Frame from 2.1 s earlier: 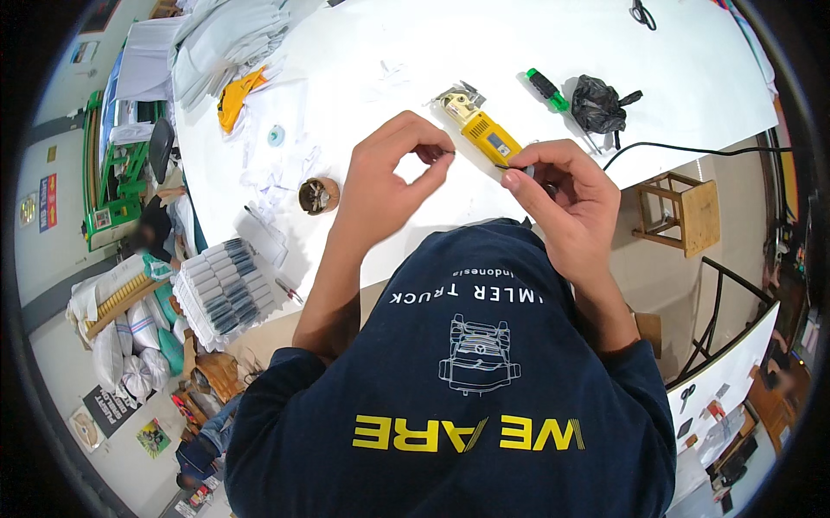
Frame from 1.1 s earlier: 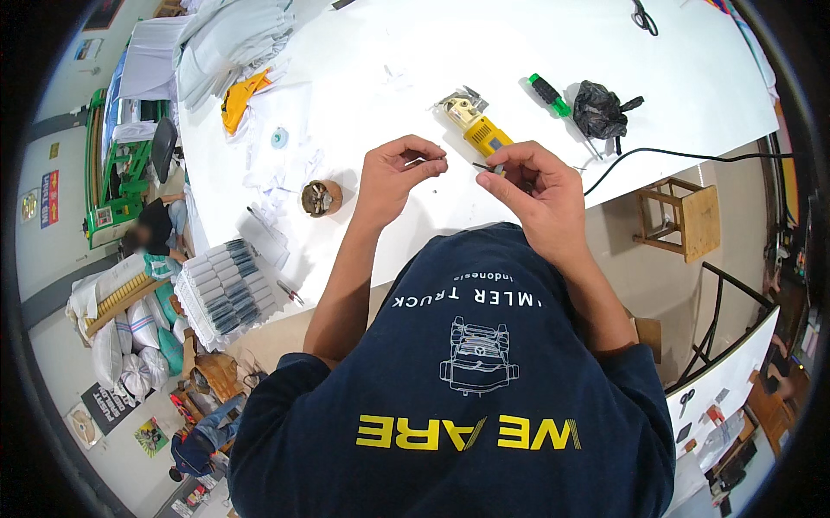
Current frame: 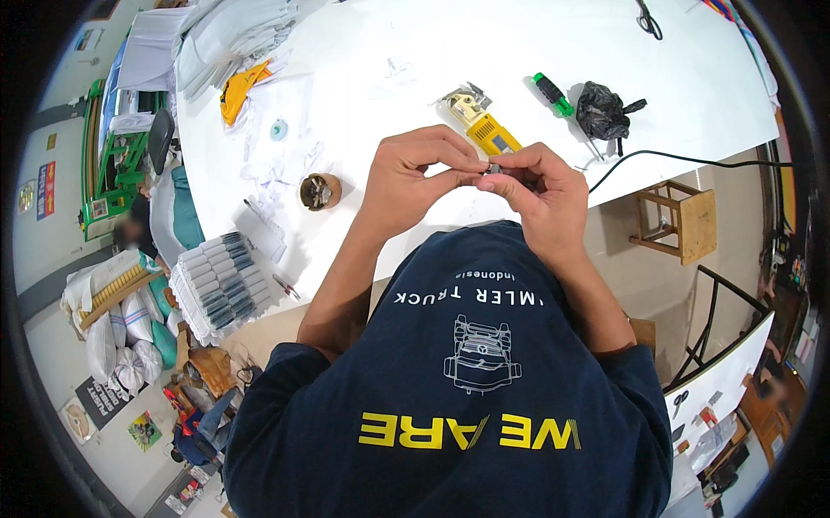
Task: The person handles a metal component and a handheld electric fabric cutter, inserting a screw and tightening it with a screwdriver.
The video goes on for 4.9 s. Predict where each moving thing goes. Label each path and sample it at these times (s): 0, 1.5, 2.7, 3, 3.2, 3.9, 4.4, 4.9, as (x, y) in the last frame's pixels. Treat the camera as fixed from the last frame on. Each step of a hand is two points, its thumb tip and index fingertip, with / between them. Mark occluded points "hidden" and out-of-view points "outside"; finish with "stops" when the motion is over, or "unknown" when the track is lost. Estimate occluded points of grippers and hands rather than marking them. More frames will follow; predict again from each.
small grey grinding wheel on a dark shaft: (494, 168) (520, 168) (512, 154) (509, 154) (509, 156) (491, 164) stops
left hand: (472, 180)/(480, 166) (435, 146)/(434, 122) (417, 171)/(421, 163) (423, 168)/(425, 162) (425, 171)/(427, 165) (461, 167)/(462, 158) (463, 174)/(466, 164) (468, 174)/(479, 159)
right hand: (482, 180)/(493, 161) (508, 177)/(520, 155) (504, 164)/(509, 148) (502, 162)/(506, 149) (498, 163)/(502, 151) (487, 171)/(490, 160) (486, 175)/(491, 163) (486, 175)/(483, 165)

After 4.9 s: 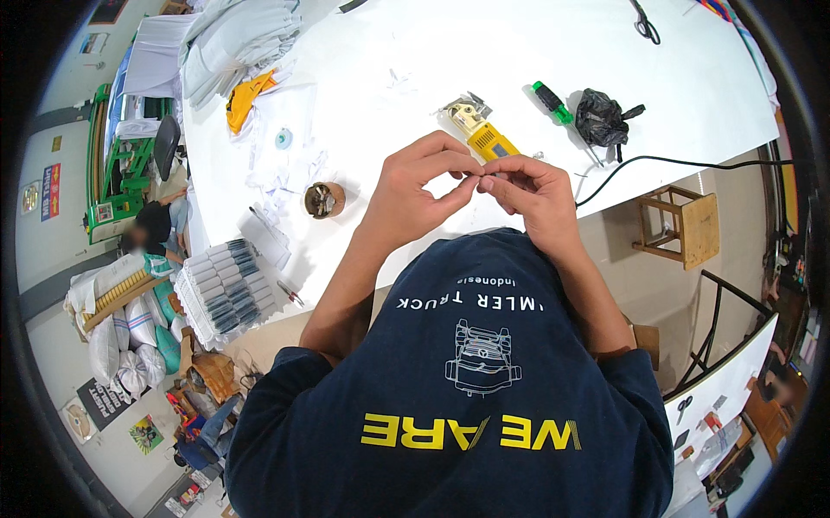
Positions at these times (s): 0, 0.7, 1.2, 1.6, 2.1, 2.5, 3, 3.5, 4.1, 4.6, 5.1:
small grey grinding wheel on a dark shaft: (492, 176) (491, 175) (491, 179) (492, 182) (496, 186) (501, 191) (506, 191) (507, 175) (531, 158) (516, 167) (512, 176)
small silver metal sleeve: hidden hidden hidden hidden hidden hidden hidden hidden (442, 141) (470, 151) (484, 166)
left hand: (468, 182)/(478, 167) (468, 180)/(479, 165) (471, 181)/(479, 171) (474, 185)/(479, 169) (471, 188)/(476, 178) (486, 200)/(488, 176) (485, 197)/(488, 172) (473, 181)/(486, 141) (445, 150)/(446, 142) (465, 161)/(472, 134) (469, 171)/(485, 154)
right hand: (485, 183)/(482, 173) (490, 184)/(487, 175) (490, 181)/(493, 169) (494, 188)/(489, 179) (493, 193)/(490, 178) (497, 199)/(490, 178) (497, 207)/(512, 176) (498, 189)/(512, 167) (521, 165)/(535, 151) (504, 181)/(520, 160) (501, 190)/(518, 168)

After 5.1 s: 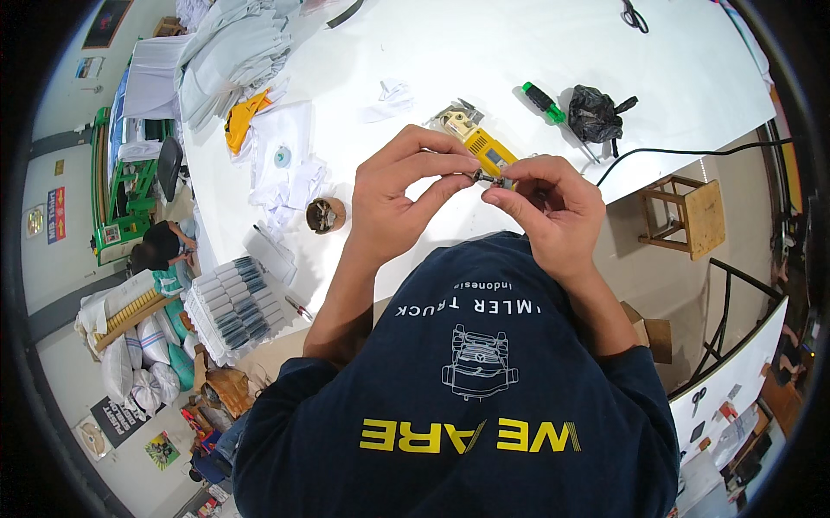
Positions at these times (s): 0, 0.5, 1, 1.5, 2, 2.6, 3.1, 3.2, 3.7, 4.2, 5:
left hand: (459, 181)/(471, 163) (469, 187)/(476, 168) (470, 186)/(474, 154) (469, 187)/(473, 155) (468, 191)/(474, 162) (471, 195)/(484, 174) (470, 190)/(477, 169) (467, 180)/(472, 160) (473, 170)/(474, 151) (462, 167)/(462, 151) (452, 156)/(454, 142)
right hand: (490, 197)/(506, 174) (489, 200)/(505, 180) (497, 193)/(513, 170) (502, 191)/(519, 165) (500, 195)/(515, 169) (492, 197)/(502, 172) (500, 187)/(502, 175) (499, 185)/(497, 172) (501, 171)/(500, 159) (490, 185)/(495, 173) (490, 189)/(498, 174)

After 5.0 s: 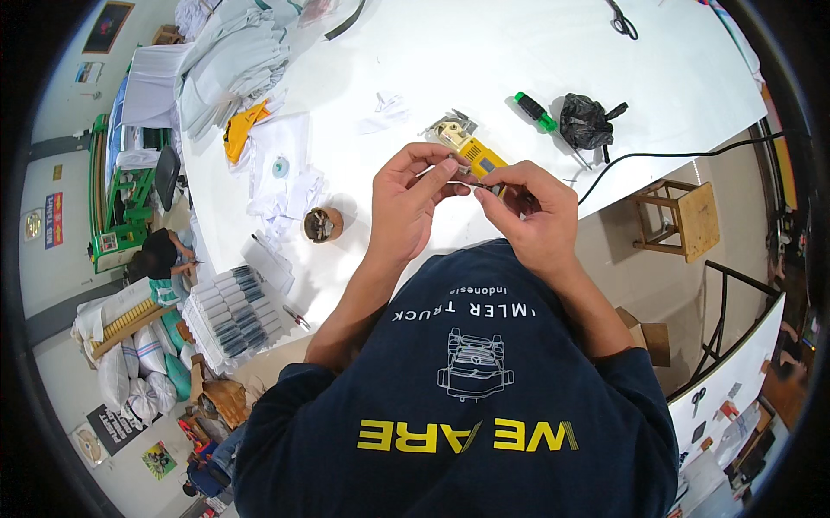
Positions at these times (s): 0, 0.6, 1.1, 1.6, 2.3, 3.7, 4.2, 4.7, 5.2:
small grey grinding wheel on a dark shaft: (492, 188) (489, 184) (485, 191) (490, 188) (513, 194) hidden hidden hidden hidden
small silver metal sleeve: (459, 170) (448, 195) (445, 186) hidden hidden (451, 203) (444, 192) (453, 196) hidden
left hand: (446, 164)/(448, 151) (449, 173)/(462, 179) (469, 188)/(473, 184) (470, 184)/(476, 182) (469, 180)/(473, 182) (454, 175)/(459, 177) (437, 164)/(445, 171) (450, 163)/(458, 173) (458, 167)/(465, 175)
right hand: (483, 196)/(491, 181) (483, 191)/(489, 180) (478, 200)/(486, 182) (487, 195)/(493, 180) (482, 193)/(486, 184) (505, 187)/(498, 185) (482, 188)/(481, 184) (470, 195)/(464, 183) (472, 197)/(463, 188)

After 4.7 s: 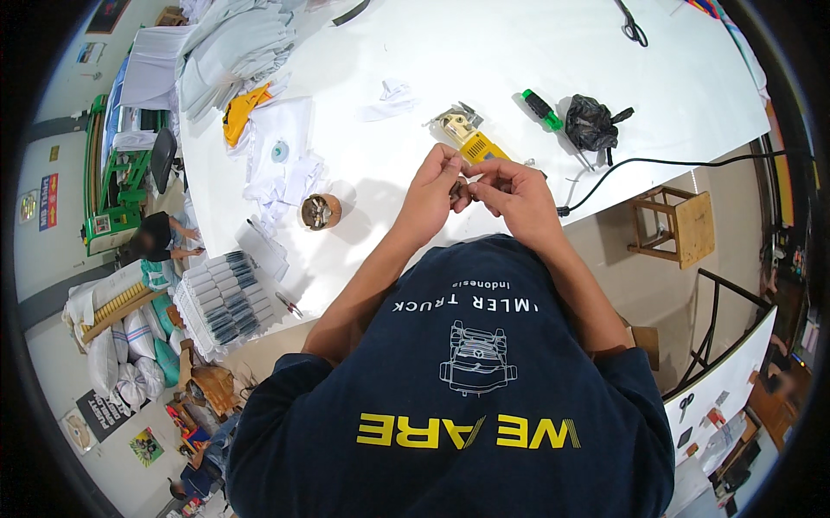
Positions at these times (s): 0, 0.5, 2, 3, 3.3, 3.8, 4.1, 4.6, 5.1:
small grey grinding wheel on a dark shaft: hidden hidden (526, 194) (522, 198) (523, 197) (528, 187) (528, 185) (519, 179) (507, 162)
small silver metal sleeve: (456, 189) hidden (466, 179) (476, 185) (474, 185) (473, 185) (466, 170) (451, 152) (448, 150)
left hand: (456, 156)/(463, 166) (463, 160)/(470, 168) (456, 161)/(473, 180) (462, 164)/(484, 181) (463, 167)/(483, 182) (463, 166)/(482, 185) (450, 154)/(468, 179) (432, 141)/(459, 153) (430, 136)/(458, 149)
right hand: (475, 189)/(469, 176) (477, 191)/(468, 181) (493, 188)/(494, 175) (482, 194)/(483, 174) (485, 189)/(483, 175) (499, 179)/(492, 168) (504, 174)/(501, 164) (518, 178)/(510, 158) (521, 159)/(505, 147)

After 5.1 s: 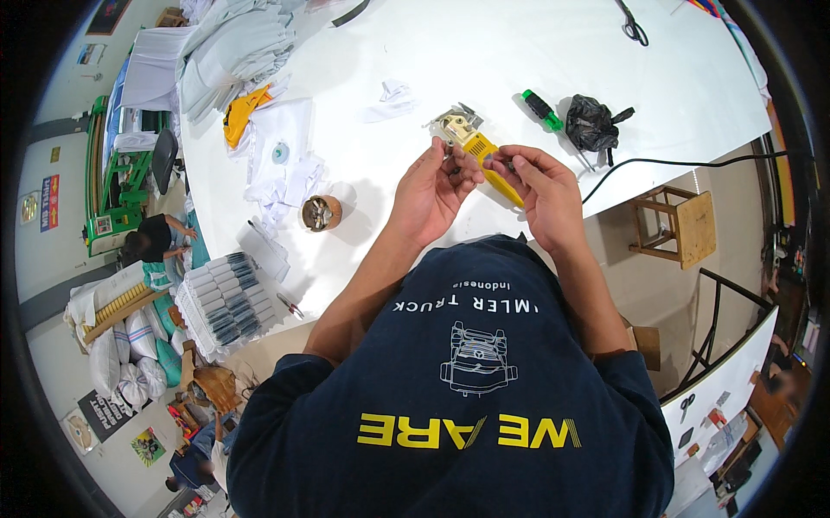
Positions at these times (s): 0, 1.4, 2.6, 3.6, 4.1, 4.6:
small grey grinding wheel on a dark shaft: (507, 163) (492, 170) (499, 185) (510, 173) (484, 189) (531, 188)
small silver metal sleeve: (447, 152) (472, 173) (472, 179) stops
left hand: (430, 138)/(457, 151) (461, 154)/(481, 175) (456, 156)/(479, 178) (460, 159)/(482, 181) (463, 161)/(482, 181) (461, 158)/(479, 189)
right hand: (521, 161)/(504, 148) (494, 182)/(496, 158) (498, 194)/(498, 172) (507, 188)/(507, 164) (490, 195)/(486, 176) (531, 174)/(516, 160)

